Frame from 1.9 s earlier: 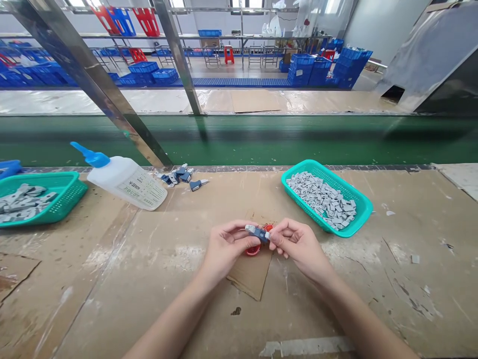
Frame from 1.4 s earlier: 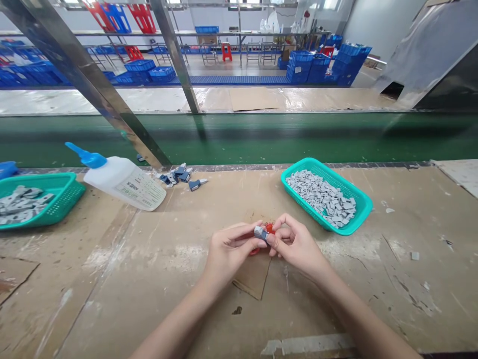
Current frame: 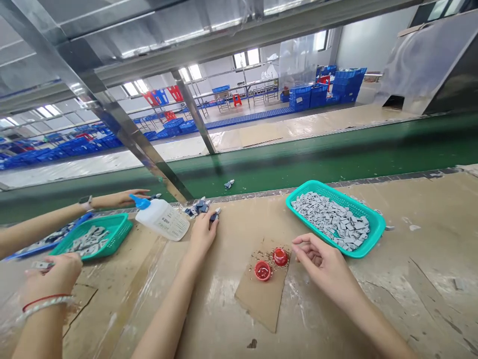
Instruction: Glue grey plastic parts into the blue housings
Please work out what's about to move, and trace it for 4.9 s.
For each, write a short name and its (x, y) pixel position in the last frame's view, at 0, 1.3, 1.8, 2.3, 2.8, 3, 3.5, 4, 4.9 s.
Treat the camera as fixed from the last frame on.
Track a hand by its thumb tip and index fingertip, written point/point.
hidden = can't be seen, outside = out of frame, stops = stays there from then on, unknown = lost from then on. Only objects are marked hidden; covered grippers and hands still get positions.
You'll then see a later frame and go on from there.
blue housing with grey tip: (214, 215) (263, 284) (267, 281) (271, 279) (273, 274) (277, 267) (281, 225) (234, 181) (215, 194)
left hand: (219, 220)/(218, 212) (275, 297)/(277, 288) (277, 297)/(275, 283) (275, 294)/(278, 281) (275, 293)/(275, 275) (279, 293)/(276, 272) (269, 252)/(277, 243) (237, 184)/(237, 184) (206, 223)/(218, 208)
right hand: (294, 247)/(294, 247) (291, 285)/(288, 270) (290, 282)/(287, 270) (293, 276)/(288, 263) (292, 276)/(289, 267) (294, 275)/(290, 266) (314, 251)/(317, 235) (300, 257)/(301, 244) (294, 262)/(292, 249)

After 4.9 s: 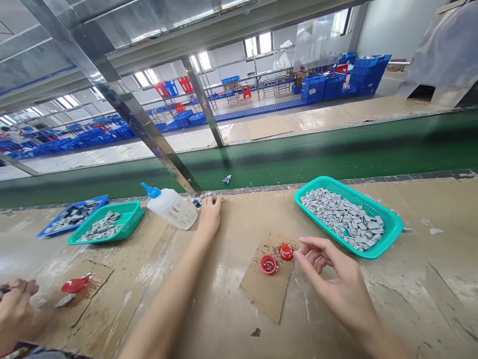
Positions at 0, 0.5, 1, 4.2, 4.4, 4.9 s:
blue housing with grey tip: (214, 199) (247, 222) (302, 275) hidden (223, 214) (223, 214)
blue housing with grey tip: hidden hidden hidden (244, 204) (283, 243) (306, 269)
left hand: (212, 213)/(224, 199) (241, 225)/(241, 209) (306, 296)/(293, 263) (242, 210)/(244, 202) (282, 253)/(282, 236) (306, 282)/(304, 260)
right hand: (301, 256)/(300, 244) (295, 266)/(293, 238) (306, 267)/(299, 252) (294, 268)/(289, 242) (308, 259)/(304, 227) (313, 259)/(309, 243)

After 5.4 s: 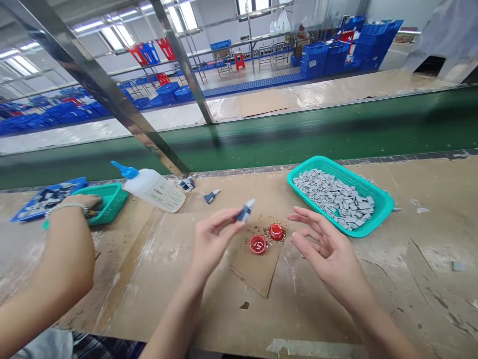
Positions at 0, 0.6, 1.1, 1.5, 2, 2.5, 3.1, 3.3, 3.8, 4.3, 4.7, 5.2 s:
blue housing with grey tip: (246, 211) (207, 192) stops
blue housing with grey tip: hidden hidden (221, 182) (272, 216) (286, 235) (244, 202) (206, 182) stops
blue housing with grey tip: hidden hidden hidden (185, 183) (185, 183) (185, 183) (213, 202) (224, 209) (255, 230) (287, 256) (299, 249) (300, 245)
left hand: (243, 225)/(242, 210) (199, 184)/(200, 181) (216, 187)/(216, 176) (264, 222)/(265, 202) (281, 250)/(284, 222) (235, 209)/(239, 199) (196, 177)/(192, 175) (196, 177)/(190, 175) (245, 228)/(249, 221) (284, 255)/(287, 244) (296, 266)/(293, 242) (301, 266)/(295, 238)
right hand: (295, 235)/(294, 212) (293, 235)/(293, 218) (293, 234)/(292, 218) (292, 237)/(291, 213) (287, 255)/(289, 215) (289, 246)/(285, 219) (286, 246)/(282, 223) (287, 246)/(282, 224) (294, 242)/(291, 209) (297, 251)/(290, 240) (304, 236)/(292, 233) (304, 232)/(291, 227)

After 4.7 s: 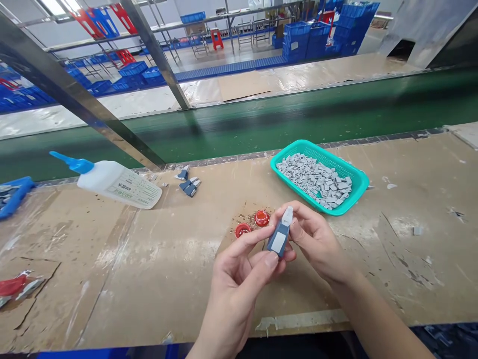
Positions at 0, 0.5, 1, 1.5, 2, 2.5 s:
right hand: (285, 221)/(274, 220) (286, 217)/(272, 213) (284, 217)/(273, 217) (282, 222)/(274, 218) (283, 218)/(267, 213) (282, 216)/(268, 209)

